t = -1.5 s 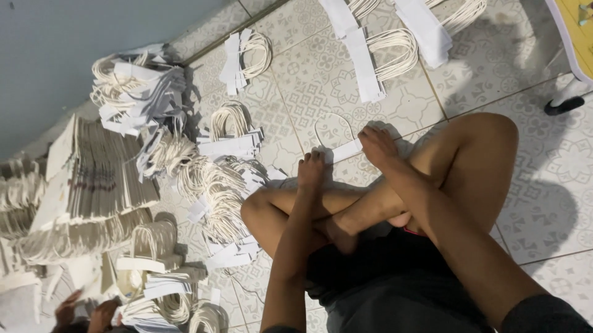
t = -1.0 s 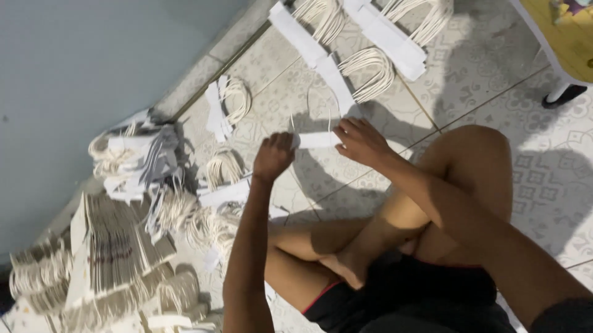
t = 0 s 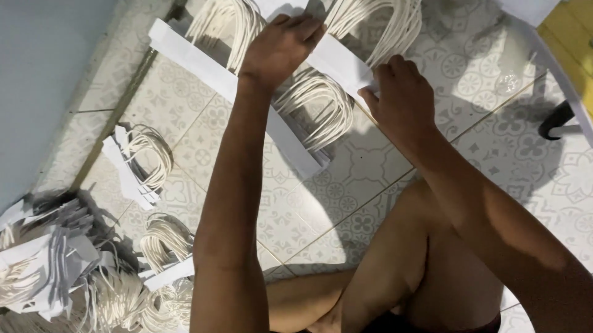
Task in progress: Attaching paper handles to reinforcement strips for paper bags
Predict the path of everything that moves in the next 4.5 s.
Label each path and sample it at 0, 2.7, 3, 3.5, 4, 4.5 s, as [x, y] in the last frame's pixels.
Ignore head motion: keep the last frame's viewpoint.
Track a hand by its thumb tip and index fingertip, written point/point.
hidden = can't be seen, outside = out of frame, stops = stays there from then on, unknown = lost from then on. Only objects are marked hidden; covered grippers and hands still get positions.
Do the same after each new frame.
white paper handle with strip: [340, 63] hidden hidden [371, 54] stops
white paper handle with strip: hidden [174, 164] [174, 165] [200, 202] [295, 235] [320, 236]
right hand: [367, 92]/[382, 77] [184, 187]/[177, 179] [188, 188]/[178, 181] [221, 223]/[211, 215] [321, 247]/[306, 241] [345, 239]/[334, 233]

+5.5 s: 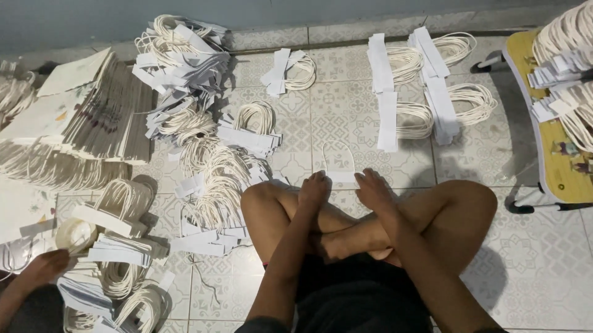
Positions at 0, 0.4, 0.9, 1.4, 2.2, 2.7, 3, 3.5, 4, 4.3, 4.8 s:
white paper handle with strip: [341, 176] [341, 169] [340, 163] [341, 164] [338, 162] [336, 164] [335, 164] [338, 164] [340, 163] [339, 163] [344, 159]
left hand: [327, 189]/[326, 180] [329, 182]/[327, 172] [324, 179]/[324, 168] [319, 176]/[322, 168] [316, 177]/[320, 170] [312, 179]/[318, 170] [312, 179]/[318, 169] [315, 181]/[321, 172] [318, 178]/[323, 170] [318, 178]/[321, 166] [326, 176]/[325, 165]
right hand: [357, 190]/[357, 174] [356, 180]/[357, 167] [335, 173]/[332, 160] [330, 177]/[325, 162] [327, 179]/[326, 163] [342, 177]/[344, 161] [345, 176]/[352, 161] [347, 175]/[358, 161] [349, 175]/[359, 160] [347, 175]/[358, 159] [329, 172]/[329, 153]

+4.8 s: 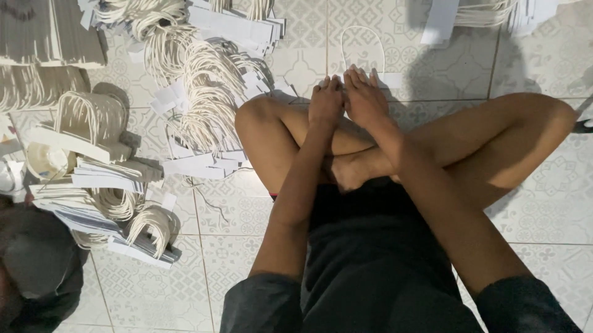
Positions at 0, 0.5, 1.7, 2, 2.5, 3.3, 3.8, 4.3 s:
white paper handle with strip: [367, 80] [366, 80] [363, 84] [361, 84] [360, 85] [363, 86] [362, 89] [353, 86]
left hand: [340, 103]/[339, 86] [342, 100]/[342, 83] [333, 105]/[337, 93] [332, 105]/[337, 88] [330, 108]/[336, 88] [334, 109]/[334, 95] [337, 117]/[336, 92] [328, 105]/[330, 91]
right hand: [345, 102]/[347, 73] [349, 102]/[345, 79] [378, 103]/[389, 79] [377, 104]/[389, 79] [376, 106]/[387, 81] [344, 108]/[344, 82] [341, 120]/[340, 88] [358, 111]/[364, 83]

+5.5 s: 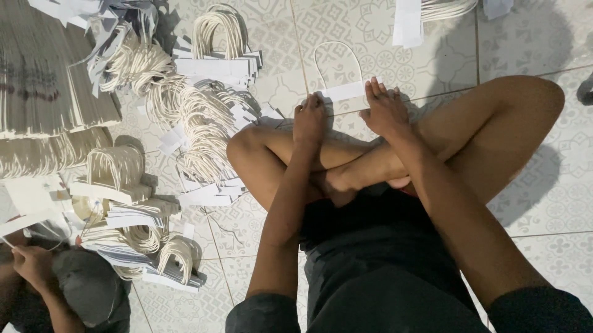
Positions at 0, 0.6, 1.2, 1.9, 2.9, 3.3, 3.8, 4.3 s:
left hand: [319, 114]/[320, 102] [341, 112]/[339, 91] [357, 120]/[356, 93] [362, 120]/[358, 93] [358, 115]/[355, 88] stops
right hand: [360, 113]/[369, 84] [360, 115]/[368, 86] [364, 106]/[368, 84] [355, 87]/[361, 70] [356, 53]/[355, 32] [352, 57]/[356, 38] [362, 91]/[363, 73] [357, 96]/[361, 78]

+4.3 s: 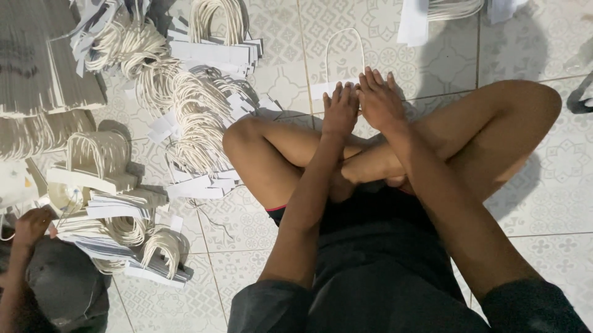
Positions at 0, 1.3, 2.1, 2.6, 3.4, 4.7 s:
right hand: [356, 91]/[361, 74] [357, 82]/[362, 64] [353, 45]/[357, 28] [357, 49]/[361, 31] [358, 106]/[361, 88] [356, 72]/[360, 57]

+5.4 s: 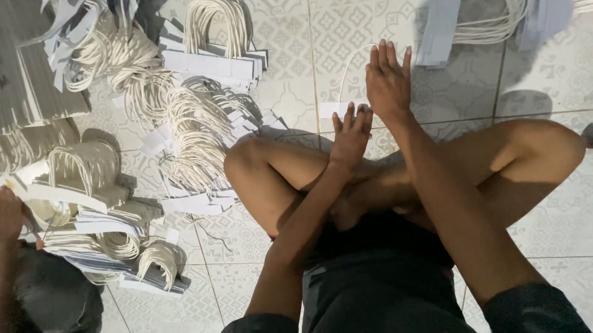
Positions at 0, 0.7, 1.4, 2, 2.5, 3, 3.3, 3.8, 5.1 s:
white paper handle with strip: [355, 109] [358, 112] [357, 122] [361, 127] [360, 131] [361, 136] [358, 138] [388, 72] outside
left hand: [368, 136]/[368, 108] [371, 138]/[371, 109] [358, 139]/[363, 118] [340, 138]/[336, 121] [331, 137]/[329, 125] [334, 144]/[335, 130] [334, 143]/[333, 127] [345, 65]/[359, 41] outside
right hand: [368, 69]/[375, 50] [374, 89]/[380, 69] [384, 134]/[381, 113] [385, 136]/[383, 120] [389, 140]/[387, 127] [384, 139]/[389, 128] [382, 143]/[386, 133] [416, 98]/[428, 82] outside

